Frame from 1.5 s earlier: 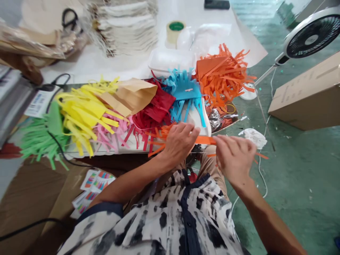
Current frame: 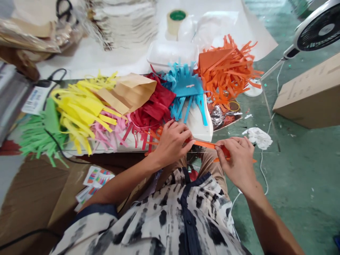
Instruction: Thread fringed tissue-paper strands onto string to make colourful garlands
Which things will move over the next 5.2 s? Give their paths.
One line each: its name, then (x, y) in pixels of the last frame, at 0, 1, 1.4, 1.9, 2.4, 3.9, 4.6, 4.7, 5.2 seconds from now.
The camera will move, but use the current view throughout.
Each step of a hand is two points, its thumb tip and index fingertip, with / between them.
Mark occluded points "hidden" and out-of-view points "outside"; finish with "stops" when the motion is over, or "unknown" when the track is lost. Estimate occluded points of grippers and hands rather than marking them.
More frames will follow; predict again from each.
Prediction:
orange tissue-paper tassel: (205, 145) (208, 145) (207, 143) (205, 143) (204, 147) (165, 129) (147, 125) (147, 127) (151, 144)
left hand: (193, 139)/(189, 141) (198, 150)/(201, 150) (200, 140)/(196, 142) (194, 139)/(192, 140) (199, 154)/(204, 149) (167, 109)/(167, 113) (145, 98)/(148, 102) (146, 102)/(148, 106) (163, 129)/(165, 128)
right hand: (219, 147)/(217, 149) (215, 152)/(212, 148) (214, 146)/(214, 145) (214, 144)/(218, 144) (209, 154)/(208, 149) (166, 95)/(166, 96) (170, 41)/(170, 41) (160, 49)/(160, 46) (169, 126)/(164, 117)

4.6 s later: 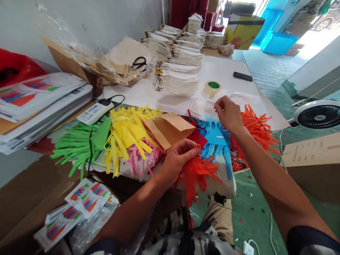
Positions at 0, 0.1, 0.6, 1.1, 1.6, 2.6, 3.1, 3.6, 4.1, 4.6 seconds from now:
orange tissue-paper tassel: (195, 170) (195, 176) (208, 231) (225, 238) (223, 223) (234, 218) (257, 222) outside (293, 152) (284, 153)
left hand: (202, 149)/(197, 149) (203, 153)/(198, 152) (219, 184)/(217, 181) (234, 196)/(230, 192) (232, 198)/(232, 199) (242, 202)/(238, 206) (259, 203)/(257, 210) (242, 169)/(236, 172) (237, 143)/(243, 134) (234, 144)/(239, 143)
right hand: (215, 105)/(214, 104) (216, 115)/(214, 111) (225, 183)/(223, 174) (238, 193)/(235, 194) (237, 200)/(236, 200) (242, 199)/(245, 206) (257, 199)/(245, 195) (334, 158)/(331, 144) (276, 129)/(270, 126) (281, 112)/(279, 109)

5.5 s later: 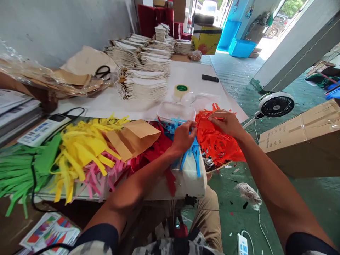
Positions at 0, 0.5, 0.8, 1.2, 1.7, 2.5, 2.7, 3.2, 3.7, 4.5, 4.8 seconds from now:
orange fringed tissue-paper sheet: (206, 124) (206, 124) (206, 124) (206, 124) (206, 124) (210, 121) (217, 111) (291, 98) hidden hidden outside
left hand: (195, 128)/(198, 126) (200, 128)/(198, 126) (203, 127)/(200, 127) (203, 127)/(205, 128) (202, 128)/(204, 129) (202, 127)/(201, 127) (201, 129)/(201, 129) (211, 113)/(216, 102) (244, 191)/(238, 188) outside (199, 217)/(202, 189)
right hand: (208, 119)/(207, 122) (205, 121)/(205, 124) (214, 128)/(212, 128) (248, 194)/(249, 201) (209, 128)/(211, 123) (213, 112)/(212, 117) (223, 99)/(221, 104) (331, 85)/(308, 79) (273, 222)/(265, 211) outside (228, 208)/(231, 197)

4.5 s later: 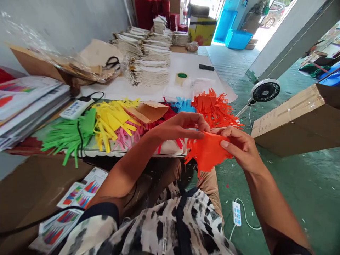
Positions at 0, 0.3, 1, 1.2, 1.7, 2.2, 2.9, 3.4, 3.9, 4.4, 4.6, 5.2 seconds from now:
orange fringed tissue-paper sheet: (208, 149) (203, 145) (198, 148) (198, 148) (199, 148) (200, 148) (198, 146) (202, 149) (203, 149) (197, 146) (196, 143) (197, 148)
left hand: (209, 138)/(200, 135) (199, 128)/(201, 126) (194, 155)/(199, 150) (196, 152)/(201, 147) (196, 153)/(197, 152) (193, 147)/(192, 148) (189, 143)/(188, 142) (196, 150)/(200, 149) (195, 151)/(200, 151) (185, 144)/(190, 147) (176, 133)/(179, 136) (201, 165)/(207, 154)
right hand: (219, 142)/(222, 144) (216, 132)/(218, 131) (200, 159)/(200, 143) (202, 163)/(200, 147) (206, 161)/(201, 154) (207, 151)/(207, 154) (207, 152)/(208, 153) (212, 152)/(211, 150) (211, 159)/(211, 158) (206, 160)/(203, 153) (208, 159)/(206, 154) (233, 162)/(237, 154)

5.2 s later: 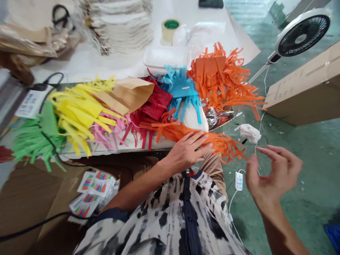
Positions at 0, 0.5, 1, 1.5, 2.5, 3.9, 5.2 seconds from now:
orange fringed tissue-paper sheet: (198, 138) (204, 139) (201, 137) (201, 136) (205, 144) (194, 140) (199, 140)
left hand: (203, 158)/(211, 144) (196, 143)/(196, 141) (189, 134)/(188, 136) (189, 132)/(194, 124) (199, 148)/(203, 144) (177, 139)/(181, 142) (191, 136)/(188, 138)
right hand: (246, 156)/(253, 146) (217, 147)/(215, 146) (214, 138)/(216, 143) (214, 138)/(217, 139) (213, 150)/(209, 145) (215, 152)/(210, 146) (211, 142)/(213, 143)

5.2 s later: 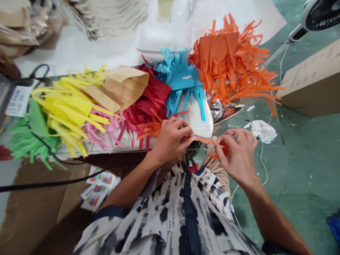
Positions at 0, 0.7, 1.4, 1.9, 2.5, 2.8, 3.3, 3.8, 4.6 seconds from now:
orange fringed tissue-paper sheet: (203, 140) (205, 144) (198, 151) (181, 155) (145, 132) (132, 136) (141, 132) (139, 145) (159, 156)
left hand: (193, 135)/(190, 138) (197, 153)/(204, 147) (207, 152)/(208, 142) (191, 133)/(186, 130) (141, 91)/(145, 84) (126, 98)/(132, 102) (138, 103)/(145, 104) (136, 122)/(144, 125) (174, 148)/(178, 148)
right hand: (216, 142)/(218, 143) (214, 150)/(206, 142) (218, 142)/(209, 140) (189, 116)/(187, 119) (128, 70)/(144, 85) (168, 22)/(169, 28) (171, 46)/(171, 45) (141, 98)/(145, 90) (182, 141)/(181, 141)

